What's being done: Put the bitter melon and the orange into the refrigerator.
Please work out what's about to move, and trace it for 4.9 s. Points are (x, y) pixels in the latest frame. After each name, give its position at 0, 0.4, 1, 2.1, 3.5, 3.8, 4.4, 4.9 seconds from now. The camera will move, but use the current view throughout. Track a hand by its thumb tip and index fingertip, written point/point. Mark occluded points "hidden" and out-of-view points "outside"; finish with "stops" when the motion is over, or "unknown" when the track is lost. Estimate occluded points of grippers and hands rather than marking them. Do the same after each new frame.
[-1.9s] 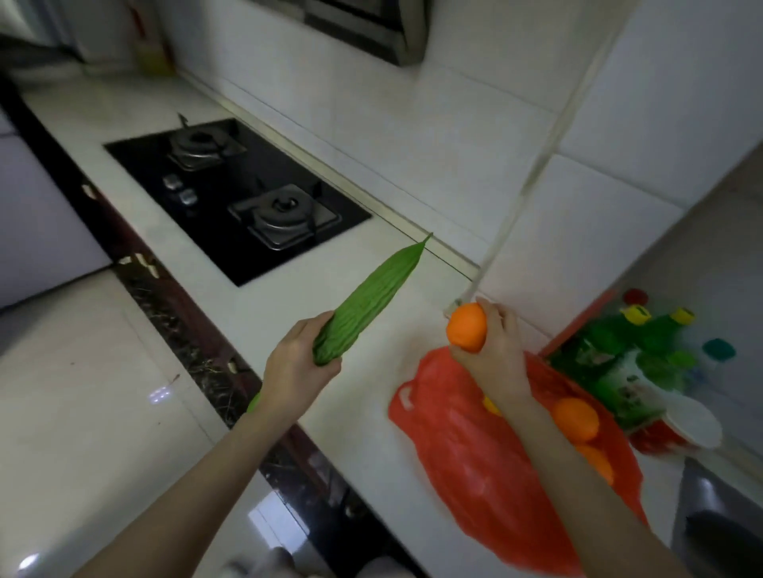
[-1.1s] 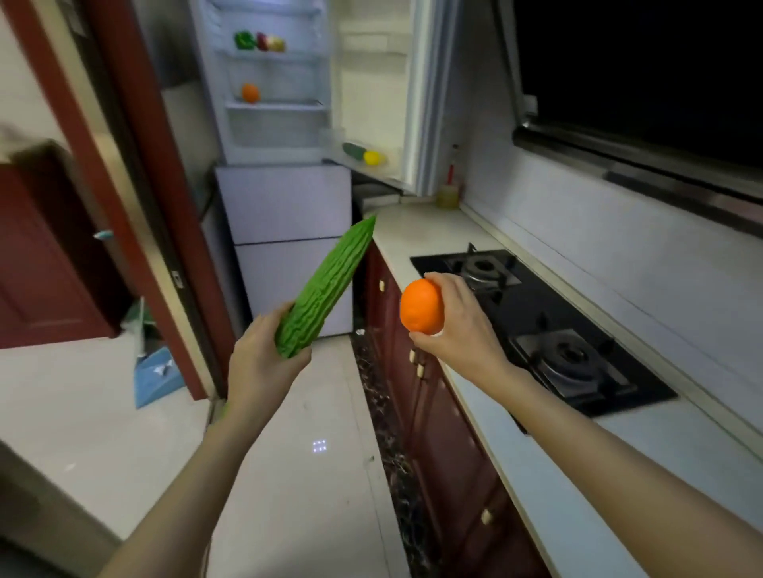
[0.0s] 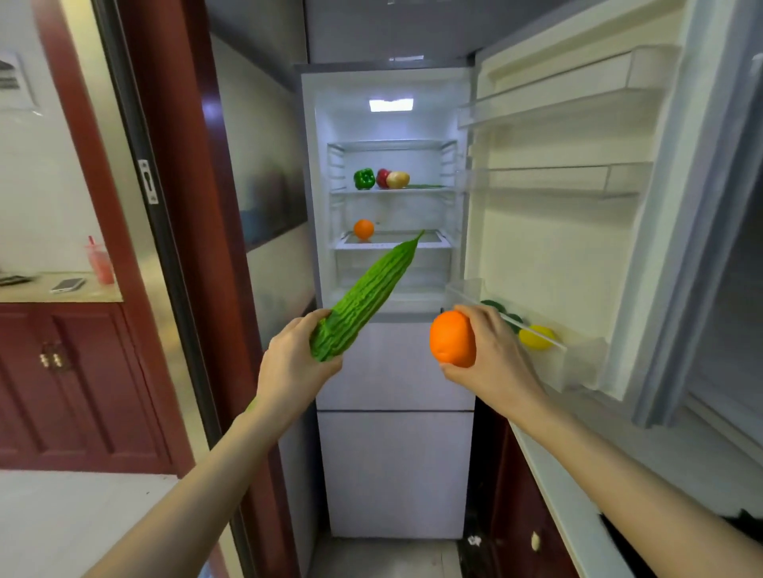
green bitter melon: (346, 319) (342, 250) (367, 197) (390, 182) stops
orange: (454, 338) (412, 253) (409, 217) (416, 212) (384, 227) stops
left hand: (338, 356)/(332, 309) (337, 272)/(333, 243) (369, 211)/(365, 193) (381, 188)/(388, 172) (364, 223)/(359, 216) (366, 226)/(363, 215) (367, 230)/(364, 223) (366, 246)/(361, 238)
right hand: (442, 364)/(455, 305) (404, 270)/(413, 231) (405, 228)/(411, 200) (411, 219)/(419, 199) (380, 235)/(385, 217) (379, 235)/(386, 218) (380, 230)/(387, 220) (397, 230)/(401, 224)

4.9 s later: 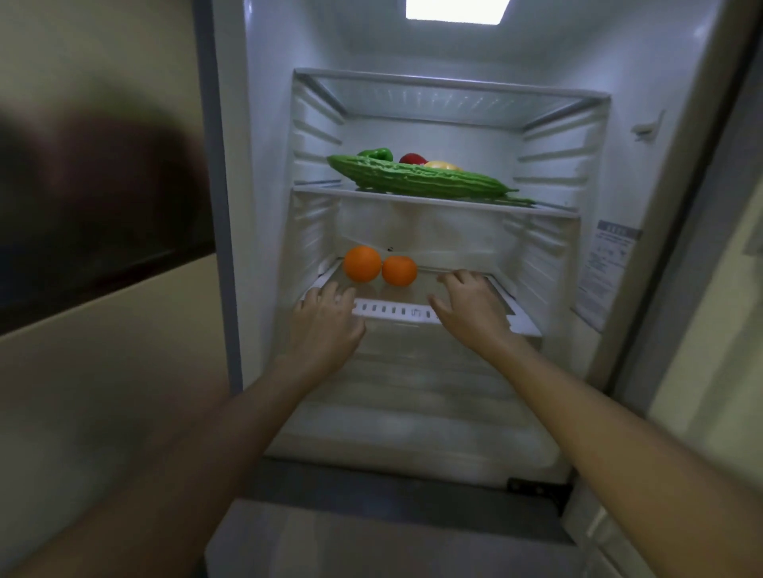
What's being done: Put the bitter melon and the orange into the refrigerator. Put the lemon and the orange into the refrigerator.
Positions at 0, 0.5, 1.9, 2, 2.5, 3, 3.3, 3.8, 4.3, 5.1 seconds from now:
left hand: (356, 323)/(349, 300) (355, 347)/(351, 310) unknown
right hand: (432, 293)/(442, 276) (442, 335)/(458, 316) unknown

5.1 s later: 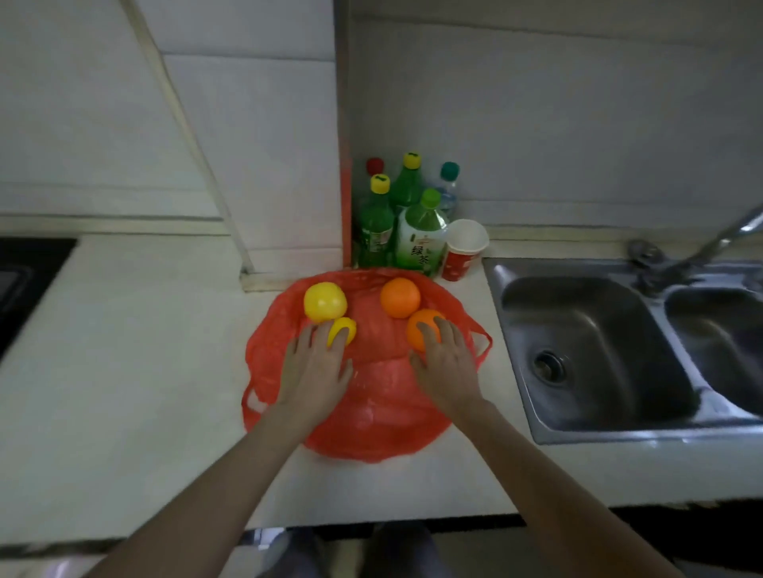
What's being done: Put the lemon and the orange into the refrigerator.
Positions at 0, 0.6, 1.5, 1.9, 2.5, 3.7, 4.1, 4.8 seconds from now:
yellow lemon: (342, 330) (342, 330) (356, 344) (305, 351) outside hidden hidden hidden
orange: (426, 329) (426, 325) (437, 349) (384, 334) outside hidden hidden hidden
left hand: (347, 368)/(341, 339) (343, 369)/(333, 339) (344, 360)/(362, 332) (305, 382)/(309, 337) outside unknown
right hand: (413, 352)/(422, 322) (420, 347)/(421, 305) (422, 369)/(439, 324) (376, 361)/(381, 305) outside unknown

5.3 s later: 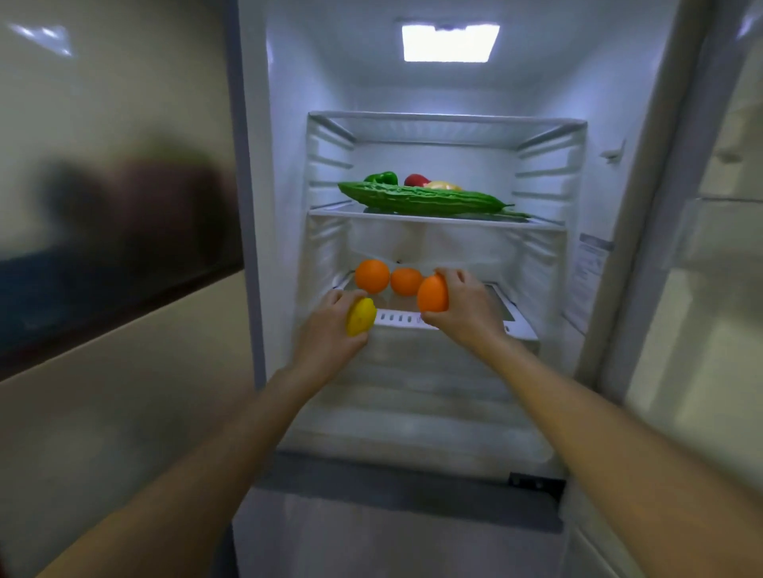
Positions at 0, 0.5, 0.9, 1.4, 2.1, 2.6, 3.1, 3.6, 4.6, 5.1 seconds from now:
yellow lemon: (360, 316) (377, 284) (376, 285) (380, 278) (496, 370) outside outside outside hidden hidden
orange: (434, 294) (435, 273) (431, 275) (429, 274) (414, 294) (414, 294) hidden hidden hidden hidden
left hand: (367, 333)/(366, 294) (383, 292)/(382, 267) (380, 294)/(379, 265) (384, 288)/(388, 261) (495, 397)/(507, 349) outside outside outside unknown
right hand: (423, 312)/(437, 269) (430, 288)/(448, 262) (425, 282)/(444, 260) (430, 281)/(451, 260) (543, 423)/(576, 393) outside outside outside unknown

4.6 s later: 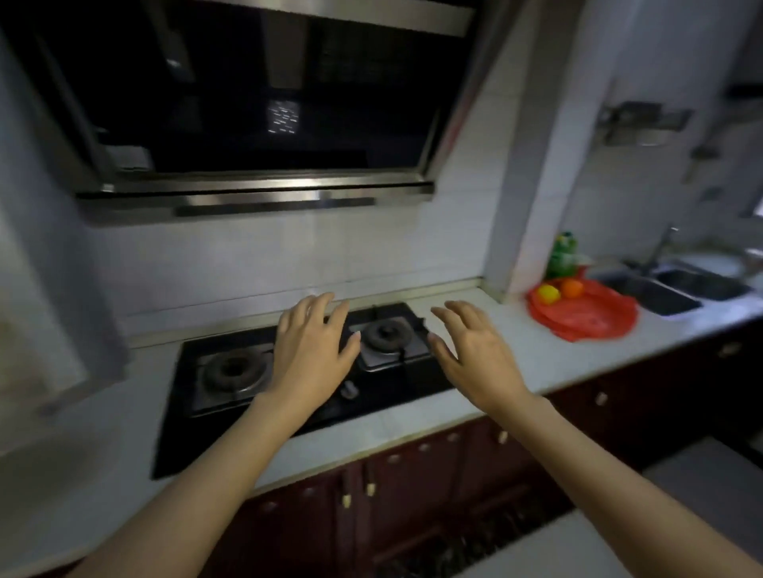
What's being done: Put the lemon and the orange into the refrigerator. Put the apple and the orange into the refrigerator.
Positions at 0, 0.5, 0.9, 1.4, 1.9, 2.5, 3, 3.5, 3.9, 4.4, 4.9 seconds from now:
yellow apple: (547, 294) (547, 294) (547, 294) (547, 294) (547, 294) (547, 294) (552, 296) (570, 294) (571, 297) (562, 297) (579, 370)
orange: (571, 288) (571, 288) (571, 288) (571, 288) (571, 288) (571, 288) (571, 288) (572, 289) (562, 298) (556, 290) (548, 338)
left hand: (355, 334)/(344, 307) (531, 313)/(520, 299) (579, 330)/(575, 318) (610, 341)/(602, 327) (596, 312)/(582, 309) (568, 305)/(556, 292) (561, 304)/(549, 288) (581, 299)/(564, 286) (582, 298)/(564, 288) (575, 298)/(555, 289) (591, 363)/(571, 363)
right hand: (433, 335)/(438, 312) (589, 327)/(595, 315) (641, 339)/(649, 332) (676, 344)/(678, 341) (636, 324)/(636, 316) (615, 306)/(609, 300) (609, 294)/(600, 291) (587, 287)/(578, 279) (576, 297)/(563, 284) (575, 291)/(562, 276) (576, 340)/(557, 322)

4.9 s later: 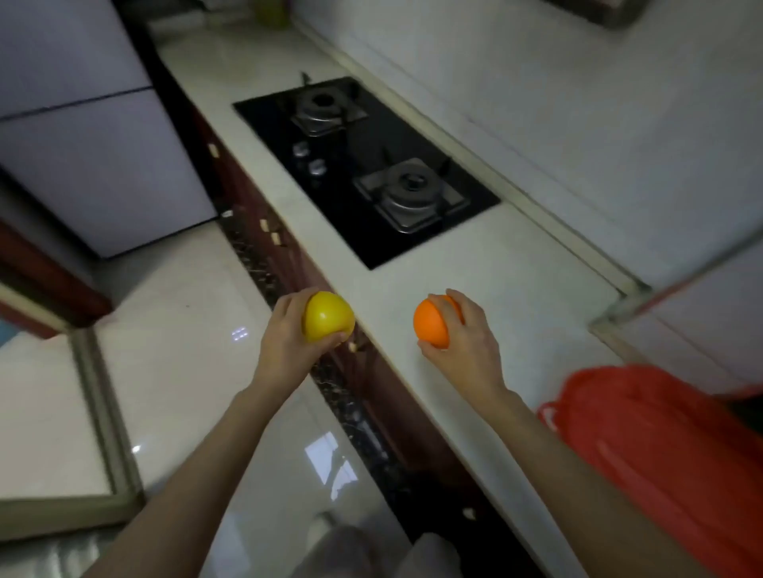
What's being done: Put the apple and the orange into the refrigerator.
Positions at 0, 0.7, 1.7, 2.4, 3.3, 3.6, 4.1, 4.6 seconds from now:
yellow apple: (328, 318) (69, 176) outside outside outside outside outside outside
orange: (436, 322) (198, 156) outside outside outside outside outside outside
left hand: (345, 336)/(318, 291) (95, 176)/(34, 145) outside outside outside outside outside outside
right hand: (421, 345)/(432, 298) (185, 173)/(175, 125) outside outside outside outside outside outside

